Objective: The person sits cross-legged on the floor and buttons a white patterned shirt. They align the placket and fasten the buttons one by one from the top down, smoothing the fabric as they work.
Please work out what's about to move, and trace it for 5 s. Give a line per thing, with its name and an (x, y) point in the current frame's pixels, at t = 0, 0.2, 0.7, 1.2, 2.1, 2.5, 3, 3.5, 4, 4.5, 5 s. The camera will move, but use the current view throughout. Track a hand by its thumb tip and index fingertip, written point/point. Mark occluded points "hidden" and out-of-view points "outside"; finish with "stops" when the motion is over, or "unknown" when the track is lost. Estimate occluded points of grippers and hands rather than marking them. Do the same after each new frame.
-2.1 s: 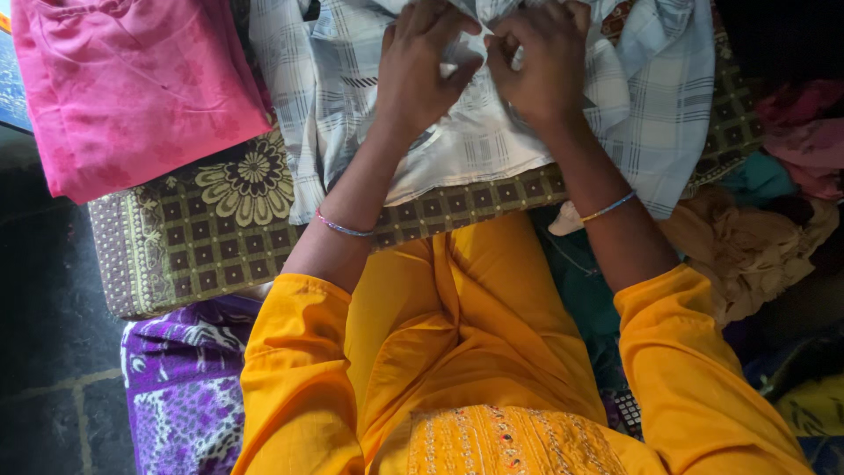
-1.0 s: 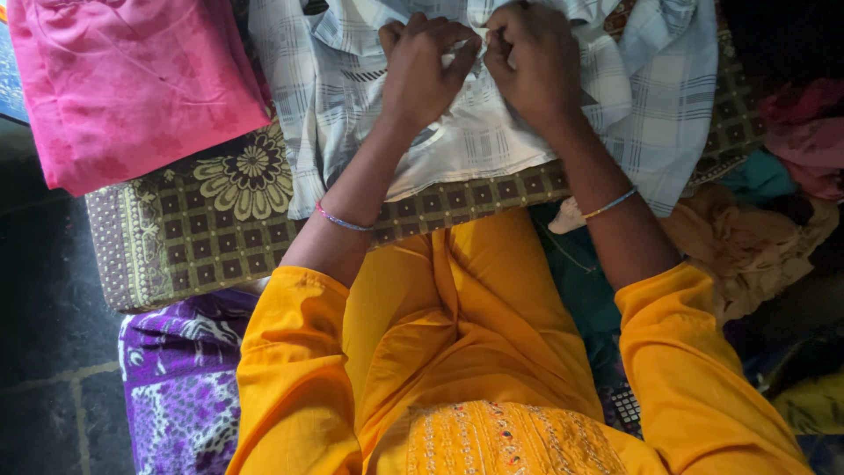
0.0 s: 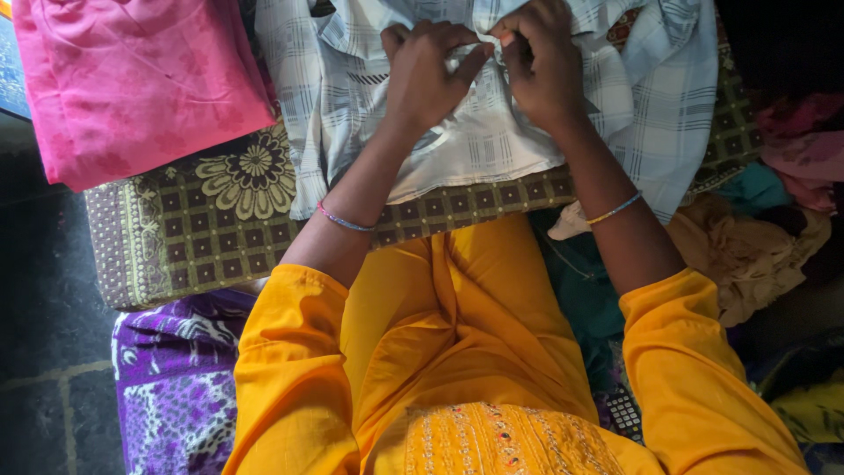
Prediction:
left hand: (488, 52)/(476, 46) (485, 58)/(474, 46) (484, 73)/(477, 49) (489, 71)/(487, 51) (487, 81)/(485, 51) (493, 72)/(491, 53) (492, 71)/(496, 50) (498, 64)/(494, 50) (487, 47)/(484, 33) (477, 35)/(479, 24) (455, 29)/(460, 28)
right hand: (506, 37)/(505, 34) (498, 35)/(501, 37) (482, 47)/(504, 40) (496, 43)/(504, 38) (487, 46)/(502, 43) (496, 38)/(506, 37) (503, 38)/(508, 41) (511, 21)/(510, 31) (497, 37)/(508, 34) (514, 20)/(522, 24) (596, 17)/(608, 34)

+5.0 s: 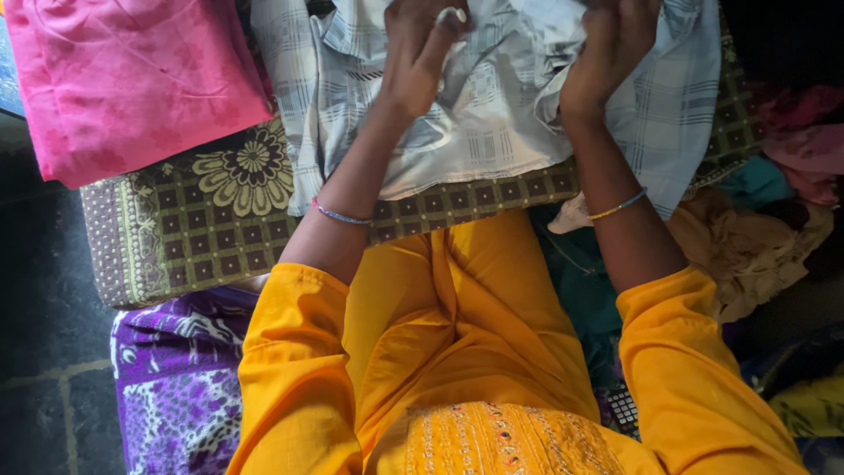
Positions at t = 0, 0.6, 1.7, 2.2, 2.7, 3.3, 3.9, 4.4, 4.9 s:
left hand: (454, 24)/(460, 23) (468, 42)/(467, 42) (459, 19)/(458, 28) (480, 34)/outside (475, 24)/(464, 7) (467, 29)/(460, 13) (467, 34)/(460, 22) (471, 30)/(462, 30) (471, 32)/(463, 30)
right hand: (597, 11)/(609, 29) (491, 25)/(496, 20) (468, 32)/(487, 27) (483, 9)/(501, 9) (481, 14)/(501, 21) (479, 24)/(496, 21) (477, 19)/(487, 16) stops

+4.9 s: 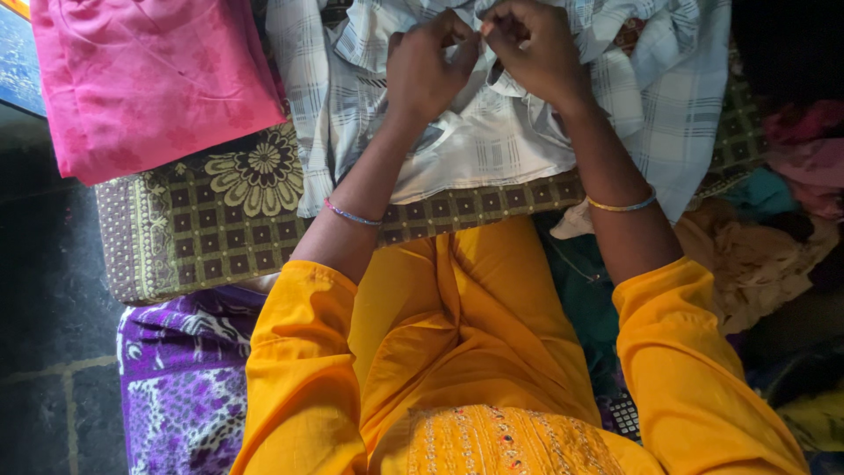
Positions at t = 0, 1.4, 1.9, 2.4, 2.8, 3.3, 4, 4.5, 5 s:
left hand: (475, 38)/(467, 36) (472, 28)/(463, 32) (471, 34)/(462, 35) (475, 40)/(463, 36) (483, 44)/(472, 40) (442, 7)/(439, 9) (485, 36)/(473, 2) (475, 49)/(469, 21) (475, 38)/(464, 17)
right hand: (484, 28)/(485, 24) (483, 34)/(485, 30) (482, 37)/(496, 33) (479, 29)/(485, 26) (487, 21)/(498, 30) outside/(548, 6) outside/(558, 14) (507, 6)/(511, 13) (484, 37)/(496, 26)

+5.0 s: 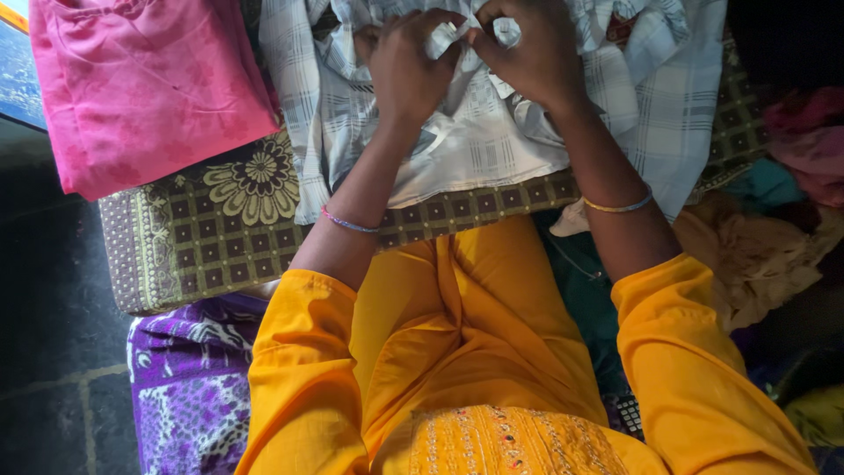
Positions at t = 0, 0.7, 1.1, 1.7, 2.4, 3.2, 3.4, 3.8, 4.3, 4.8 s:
left hand: (467, 39)/(455, 18) (468, 42)/(448, 29) (470, 44)/(450, 25) (463, 38)/(442, 22) (471, 52)/(444, 24) (467, 45)/(443, 18) (465, 43)/(448, 27) (463, 38)/(444, 24) (451, 38)/(444, 27) (449, 41)/(441, 19)
right hand: (476, 37)/(487, 26) (481, 37)/(483, 27) (479, 28)/(490, 19) (479, 22)/(482, 18) (470, 31)/(475, 26) (467, 27)/(477, 28) (469, 31)/(474, 33) (467, 34)/(475, 28) (465, 42)/(472, 33) (469, 40)/(472, 34)

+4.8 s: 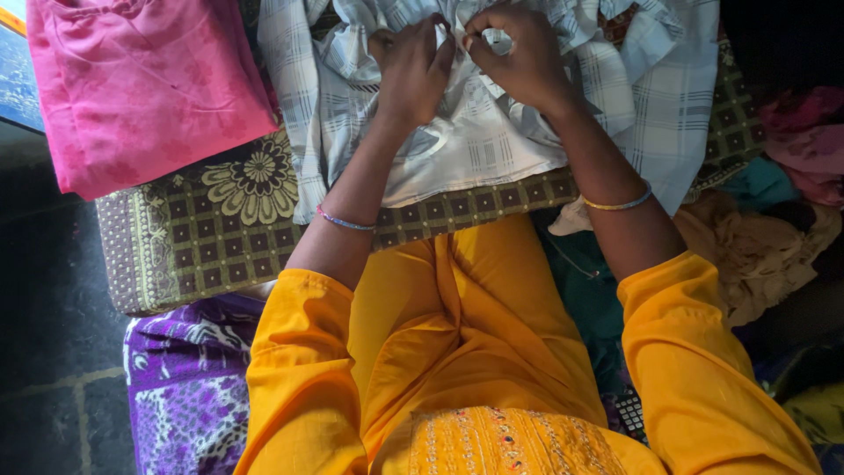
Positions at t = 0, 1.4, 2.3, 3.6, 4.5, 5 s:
white patterned shirt: (477, 90) (477, 90) (478, 91) (479, 91) (480, 95) (524, 88)
left hand: (448, 43)/(441, 20) (463, 45)/(444, 26) (462, 46)/(434, 17) (458, 33)/(443, 18) (458, 59)/(439, 18) (393, 84)/(401, 29)
right hand: (468, 41)/(471, 35) (469, 41)/(475, 36) (467, 40)/(467, 34) (501, 9)/outside (498, 66)/(509, 18) (751, 98)/(786, 67)

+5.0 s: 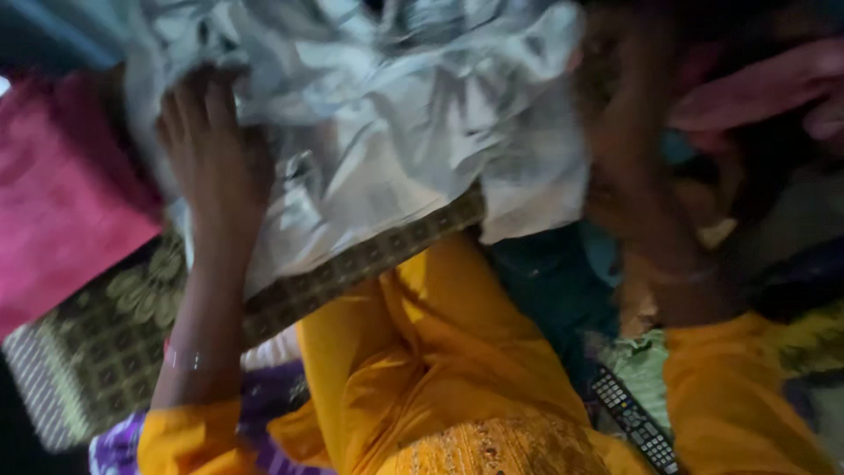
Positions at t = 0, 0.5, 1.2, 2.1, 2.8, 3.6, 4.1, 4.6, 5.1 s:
white patterned shirt: (376, 112) (327, 120) (332, 110) (405, 125) (393, 181) (392, 167) (380, 161) (376, 145) (382, 127)
left hand: (250, 138)/(236, 86) (366, 240)/(361, 198) (340, 203)/(337, 188) (227, 244)/(202, 236) (397, 298)/(395, 253) (388, 119)/(388, 95) (366, 96)/(353, 69) (341, 73)/(324, 51) (268, 42)/(270, 30)
right hand: (575, 74)/(593, 42) (501, 197)/(499, 180) (618, 156)/(621, 145) (613, 200)/(637, 117) (478, 239)/(458, 209) (404, 109)/(410, 101) (378, 101)/(371, 79) (376, 75)/(379, 78) (417, 22)/(424, 25)

